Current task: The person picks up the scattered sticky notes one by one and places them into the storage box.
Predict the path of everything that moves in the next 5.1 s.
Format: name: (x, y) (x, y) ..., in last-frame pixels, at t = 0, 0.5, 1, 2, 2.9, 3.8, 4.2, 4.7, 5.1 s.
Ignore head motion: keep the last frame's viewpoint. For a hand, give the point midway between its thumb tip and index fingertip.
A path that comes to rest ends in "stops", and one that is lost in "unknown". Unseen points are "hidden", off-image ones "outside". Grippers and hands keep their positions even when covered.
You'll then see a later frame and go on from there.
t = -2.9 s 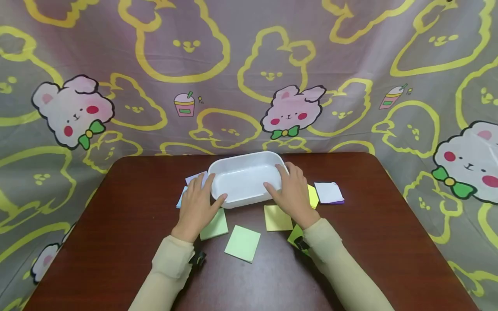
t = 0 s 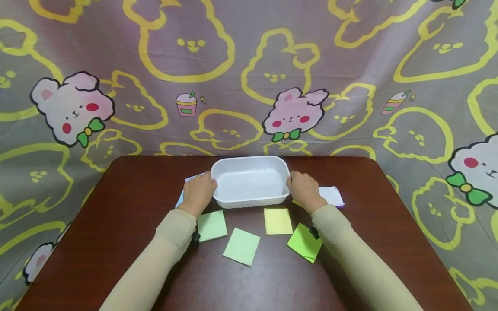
left hand: (211, 181) (211, 179) (211, 178) (212, 177) (214, 177) (220, 178) (235, 183) (253, 191) (267, 198)
right hand: (291, 182) (291, 184) (292, 186) (293, 189) (290, 188) (293, 188) (297, 189) (309, 188) (323, 188)

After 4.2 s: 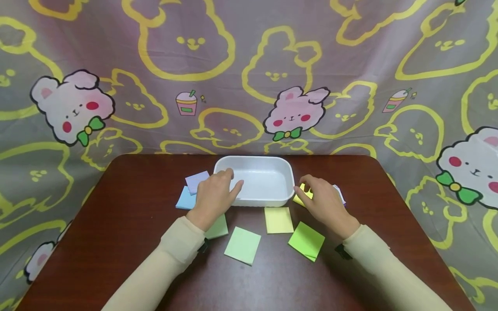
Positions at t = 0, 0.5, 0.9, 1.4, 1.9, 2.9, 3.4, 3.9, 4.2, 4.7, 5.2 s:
left hand: (235, 182) (254, 190) (267, 197) (279, 204) (294, 213) (303, 220) (302, 219) (301, 218) (302, 217) (301, 215) (300, 208)
right hand: (298, 188) (310, 187) (324, 187) (334, 185) (330, 187) (325, 193) (330, 192) (333, 191) (335, 193) (336, 189) (332, 189)

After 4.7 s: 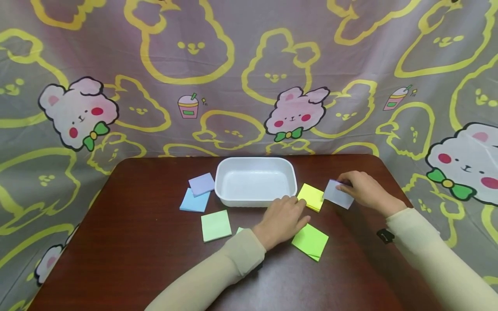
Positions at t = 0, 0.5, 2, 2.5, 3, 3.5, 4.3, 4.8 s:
pale lilac sticky note pad with purple edge: (338, 194) (335, 193) (320, 191) (315, 192) (308, 192) (298, 190) (294, 187) (286, 184)
left hand: (304, 215) (302, 207) (290, 185) (283, 184) (276, 183) (270, 183) (262, 183) (258, 182)
right hand: (338, 188) (334, 187) (318, 187) (313, 187) (306, 188) (298, 186) (293, 184) (284, 180)

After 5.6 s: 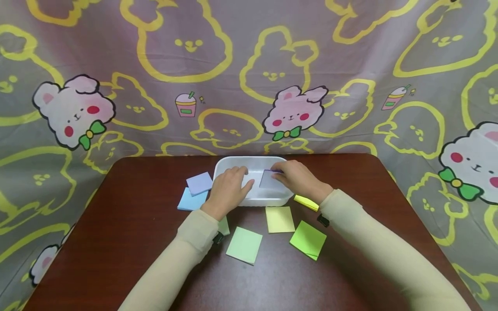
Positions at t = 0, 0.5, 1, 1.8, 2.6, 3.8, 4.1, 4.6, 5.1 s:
pale lilac sticky note pad with purple edge: (273, 181) (271, 183) (269, 186) (267, 186) (265, 186) stops
right hand: (271, 175) (269, 177) (266, 181) (263, 180) (261, 179) (259, 179) (259, 177) stops

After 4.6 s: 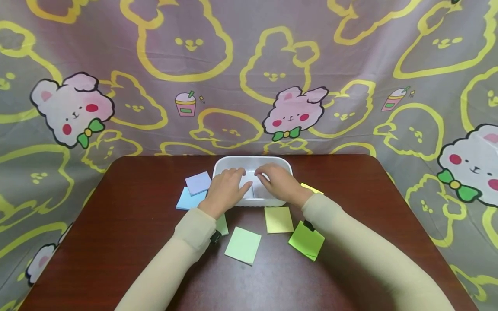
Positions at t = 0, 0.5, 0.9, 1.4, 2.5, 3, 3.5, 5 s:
left hand: (247, 179) (245, 180) (244, 180) (239, 183) (224, 180) (215, 180) (208, 178) (196, 177)
right hand: (256, 175) (255, 176) (253, 179) (249, 183) (237, 189) (232, 191) (228, 192) (213, 193)

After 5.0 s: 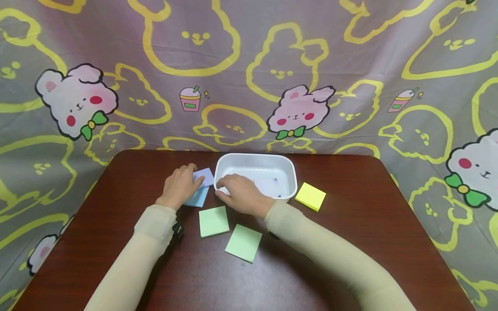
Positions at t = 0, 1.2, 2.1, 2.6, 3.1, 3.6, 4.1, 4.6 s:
lavender sticky note pad: (202, 178) (203, 177) (198, 176) (196, 178) (195, 177) (193, 177) stops
right hand: (215, 190) (208, 195) (205, 193) stops

